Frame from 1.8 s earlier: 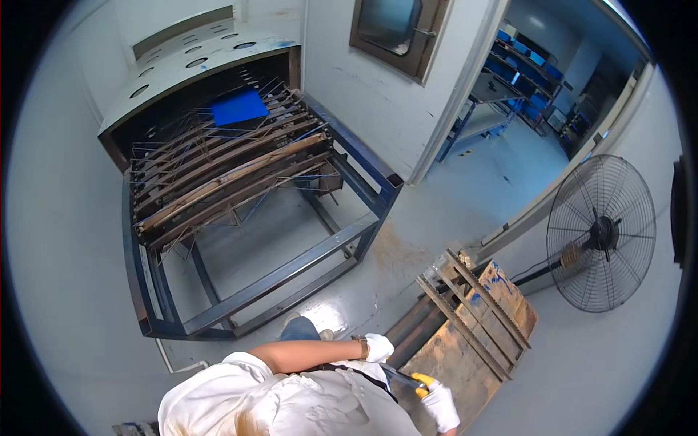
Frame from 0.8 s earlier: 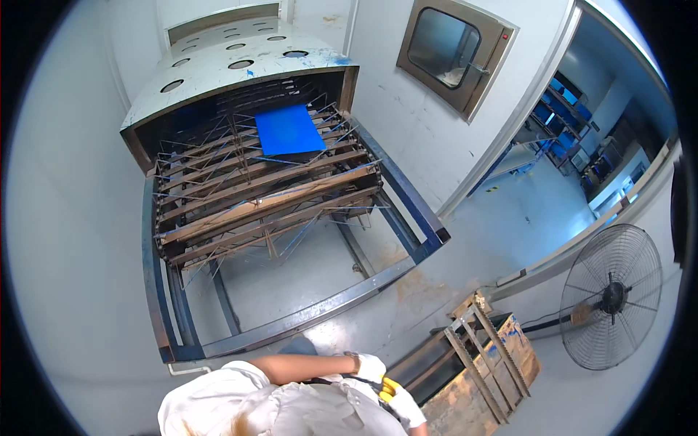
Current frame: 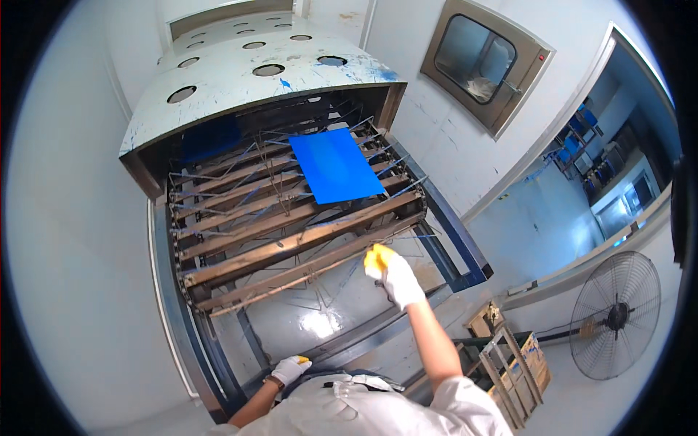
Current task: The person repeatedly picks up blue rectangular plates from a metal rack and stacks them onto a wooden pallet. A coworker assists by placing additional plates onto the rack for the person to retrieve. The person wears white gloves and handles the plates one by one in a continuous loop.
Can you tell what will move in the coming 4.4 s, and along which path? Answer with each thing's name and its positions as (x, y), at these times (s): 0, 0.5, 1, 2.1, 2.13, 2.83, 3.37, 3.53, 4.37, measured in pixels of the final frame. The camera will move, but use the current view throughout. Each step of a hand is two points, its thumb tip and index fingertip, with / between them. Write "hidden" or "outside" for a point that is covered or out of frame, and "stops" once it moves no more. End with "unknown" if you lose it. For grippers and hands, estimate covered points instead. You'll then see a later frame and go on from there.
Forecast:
blue rectangular plate: (335, 166) (350, 171) (524, 288) (568, 417) (568, 417) (558, 419) (553, 422) stops
left hand: (310, 364)/(306, 361) (299, 359)/(295, 357) (342, 359)/(338, 355) (398, 376)/(395, 375) (396, 376)/(394, 375) (396, 381)/(393, 379) (397, 384)/(394, 383) (400, 386)/(397, 384) (348, 372)/(347, 372)
right hand: (385, 255)/(376, 253) (370, 193)/(365, 190) (525, 323)/(522, 331) (545, 434)/(543, 434) (545, 434)/(543, 434) outside outside outside (410, 322)/(402, 316)

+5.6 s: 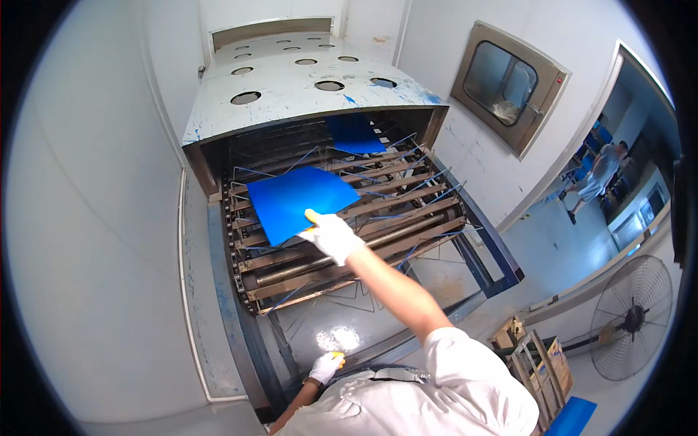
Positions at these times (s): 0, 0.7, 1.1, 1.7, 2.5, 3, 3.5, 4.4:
blue rectangular plate: (298, 202) (561, 306) (579, 389) (573, 421) stops
blue rectangular plate: (354, 133) (354, 133) (354, 133) (354, 133) (354, 133) (354, 133) (354, 133) (389, 170)
left hand: (342, 357)/(344, 357) (398, 366)/(398, 366) (427, 375)/(427, 375) (439, 387)/(436, 386) (432, 380)/(432, 380) (411, 372)/(409, 373) (381, 362)/(377, 362) (357, 353)/(357, 353)
right hand: (311, 226)/(312, 223) (547, 354)/(544, 353) (551, 411)/(553, 412) outside (491, 369)/(484, 372) (457, 393)/(458, 393) (452, 342)/(448, 343) (405, 179)/(404, 185)

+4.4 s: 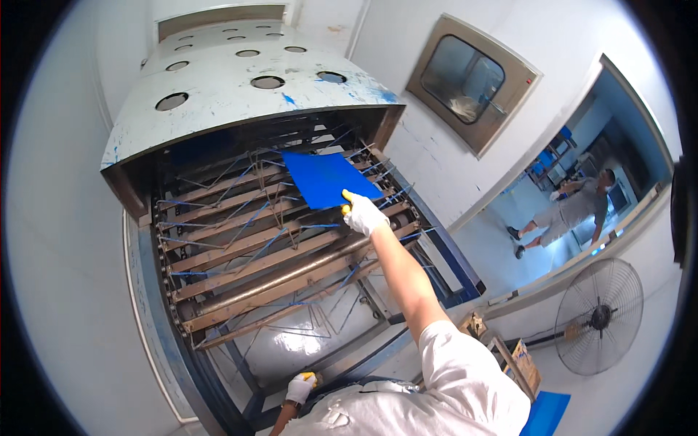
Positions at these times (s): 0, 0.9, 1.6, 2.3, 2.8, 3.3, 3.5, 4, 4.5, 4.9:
blue rectangular plate: (329, 179) (545, 336) (557, 409) (557, 409) (552, 411) stops
left hand: (313, 377)/(313, 376) (367, 376)/(365, 375) (404, 386)/(404, 384) (395, 394)/(394, 393) (403, 395)/(402, 394) (380, 400)/(377, 400) (353, 398)/(353, 403) (328, 402)/(325, 406) (288, 389)/(289, 388) (299, 391)/(295, 395)
right hand: (347, 192)/(346, 200) (532, 357)/(525, 362) (535, 426)/(532, 426) (527, 431)/(521, 435) (497, 417)/(496, 416) (422, 377)/(415, 376) (391, 375)/(384, 374) (362, 374)/(368, 371) (354, 374)/(363, 370) (241, 288)/(235, 290)

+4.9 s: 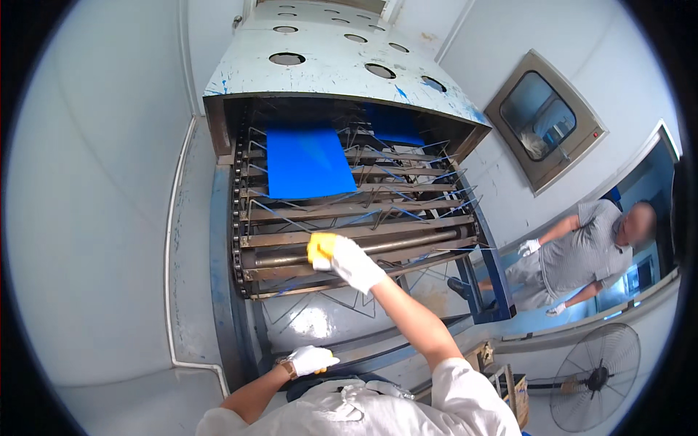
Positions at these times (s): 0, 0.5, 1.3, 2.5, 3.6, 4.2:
blue rectangular plate: (309, 163) (326, 162) (526, 376) outside hidden outside
left hand: (335, 362)/(327, 365) (316, 342)/(310, 337) (392, 382)/(391, 381) (414, 404)/(414, 404) (404, 389)/(400, 390) (399, 391)/(399, 389)
right hand: (325, 248)/(316, 249) (340, 182)/(344, 184) (497, 411)/(497, 409) outside (418, 404)/(417, 404) (411, 418)/(410, 418)

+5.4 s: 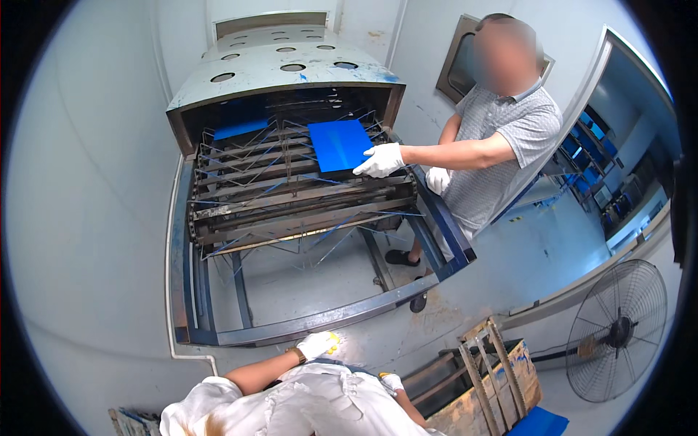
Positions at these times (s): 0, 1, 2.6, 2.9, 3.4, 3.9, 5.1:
blue rectangular plate: (240, 128) (240, 128) (240, 128) (240, 128) (240, 128) (232, 136) (436, 305)
left hand: (336, 342)/(337, 344) (338, 349)/(340, 346) (317, 323)/(318, 326) (287, 311)/(290, 312) (254, 283)/(253, 288) (251, 264)/(255, 270) (297, 312)/(299, 305)
right hand: (380, 379)/(378, 380) (379, 383)/(380, 384) (351, 304)/(353, 300) (333, 312)/(339, 306) (325, 306)/(332, 307) (244, 161)/(237, 165) (435, 348)/(432, 354)

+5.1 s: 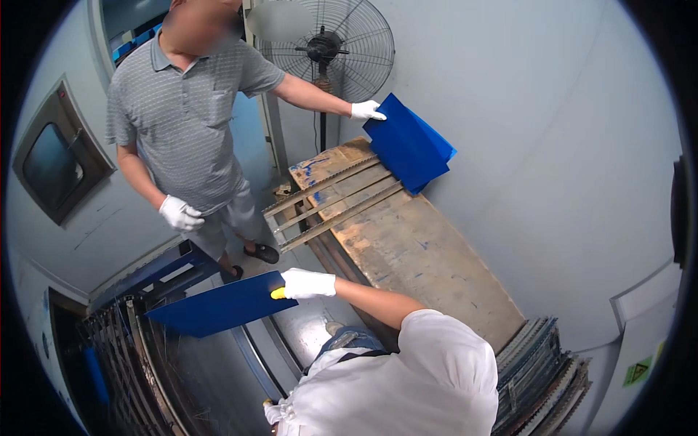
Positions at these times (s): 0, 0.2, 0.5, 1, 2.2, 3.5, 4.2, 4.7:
blue rectangular plate: (224, 305) (244, 290) (261, 260) (292, 239) (399, 145) stops
left hand: (281, 404)/(274, 403) (279, 404)/(270, 403) (279, 402)/(273, 404) (284, 408)/(268, 407) (288, 405)/(272, 405) (304, 393)/(288, 398) (319, 395)/(305, 404) (343, 429)/(340, 435)
right hand: (274, 295)/(283, 293) (294, 280)/(301, 279) (312, 254)/(323, 255) (340, 245)/(342, 244) (414, 163)/(415, 167) (392, 199)/(394, 207) (349, 269)/(350, 272) (345, 304)/(348, 302)

